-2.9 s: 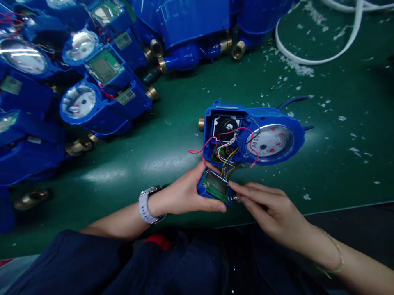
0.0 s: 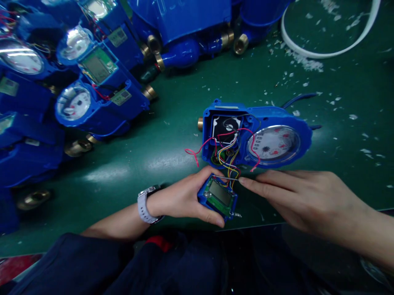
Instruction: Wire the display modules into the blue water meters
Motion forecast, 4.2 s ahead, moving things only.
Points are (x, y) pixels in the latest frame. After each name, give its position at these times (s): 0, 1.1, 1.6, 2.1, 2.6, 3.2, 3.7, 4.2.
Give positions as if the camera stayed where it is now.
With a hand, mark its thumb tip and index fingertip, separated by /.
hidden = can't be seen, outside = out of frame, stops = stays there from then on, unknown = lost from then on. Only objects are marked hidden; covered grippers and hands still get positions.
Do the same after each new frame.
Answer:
LCD display module in blue holder: (219, 197) (223, 208) (221, 207) (226, 218) (234, 217) stops
thin metal pry tool: (230, 179) (238, 185) (236, 188) (243, 201) (325, 209) (260, 213) (254, 207) (264, 229)
left hand: (225, 228)/(225, 184) (221, 241)/(232, 196) (222, 239)/(231, 198) (228, 257)/(240, 210) (239, 260)/(248, 204) (241, 257)/(239, 202) (242, 255)/(235, 202) (242, 259)/(240, 205)
right hand: (270, 191)/(241, 184) (274, 186)/(247, 187) (277, 194)/(249, 190) (278, 197)/(255, 206) (271, 199)/(269, 205) (237, 197)/(232, 200) (237, 198)/(235, 205) (243, 206)/(243, 212)

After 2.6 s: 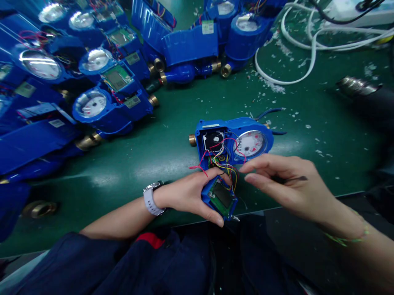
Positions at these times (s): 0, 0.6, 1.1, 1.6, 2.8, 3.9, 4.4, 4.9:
LCD display module in blue holder: (220, 197) (218, 198) (217, 199) (219, 199) (213, 200) stops
thin metal pry tool: (277, 177) (240, 192) (236, 188) (243, 204) (232, 191) (236, 179) (233, 190) (237, 184)
left hand: (224, 228)/(232, 187) (226, 228)/(225, 188) (226, 227)/(222, 190) (226, 228)/(226, 190) (213, 228)/(221, 188) stops
right hand: (245, 176)/(244, 181) (223, 181)/(219, 185) (223, 183)/(222, 189) (228, 189)/(228, 193) (269, 204)/(242, 191) (269, 200)/(247, 188) (271, 210)/(248, 201) (269, 206)/(246, 192)

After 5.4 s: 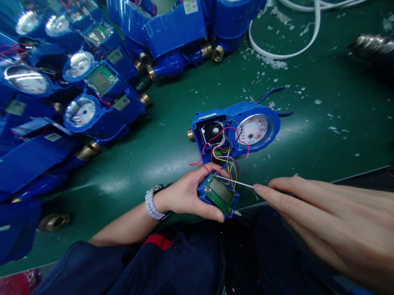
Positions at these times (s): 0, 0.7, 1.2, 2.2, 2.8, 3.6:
thin metal pry tool: (241, 184) (240, 182) (242, 180) (252, 157) (245, 184) (247, 185)
right hand: (295, 211)/(258, 193) (296, 207)/(255, 193) (269, 189)/(250, 187) (276, 174)/(259, 170) (285, 202)/(258, 191) (290, 203)/(262, 191)

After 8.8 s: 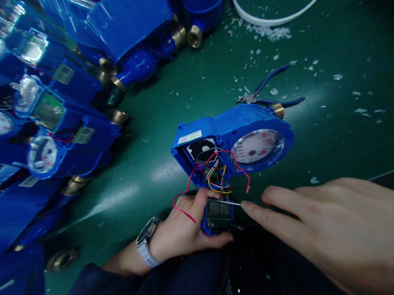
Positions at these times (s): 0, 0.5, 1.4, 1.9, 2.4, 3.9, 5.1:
thin metal pry tool: (234, 203) (233, 201) (233, 203) (231, 202) (225, 199) (229, 203) hidden
right hand: (271, 224)/(247, 212) (280, 202)/(248, 204) (272, 211)/(243, 206) (275, 211)/(243, 205) (253, 209)/(233, 203) (287, 229)/(241, 210) (252, 205)/(211, 194)

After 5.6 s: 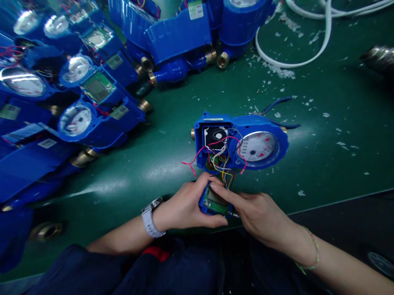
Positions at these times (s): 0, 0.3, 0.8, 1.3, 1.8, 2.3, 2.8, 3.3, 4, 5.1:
thin metal pry tool: hidden hidden (233, 193) (220, 189) (219, 187) (216, 187) hidden hidden hidden (224, 189)
right hand: (239, 203)/(210, 187) (234, 202)/(210, 184) (242, 200)/(224, 187) (263, 201)/(224, 191) (254, 201)/(222, 188) (255, 205)/(220, 189) (250, 205)/(217, 187) (241, 203)/(211, 184) (238, 207)/(207, 188) (281, 208)/(230, 191)

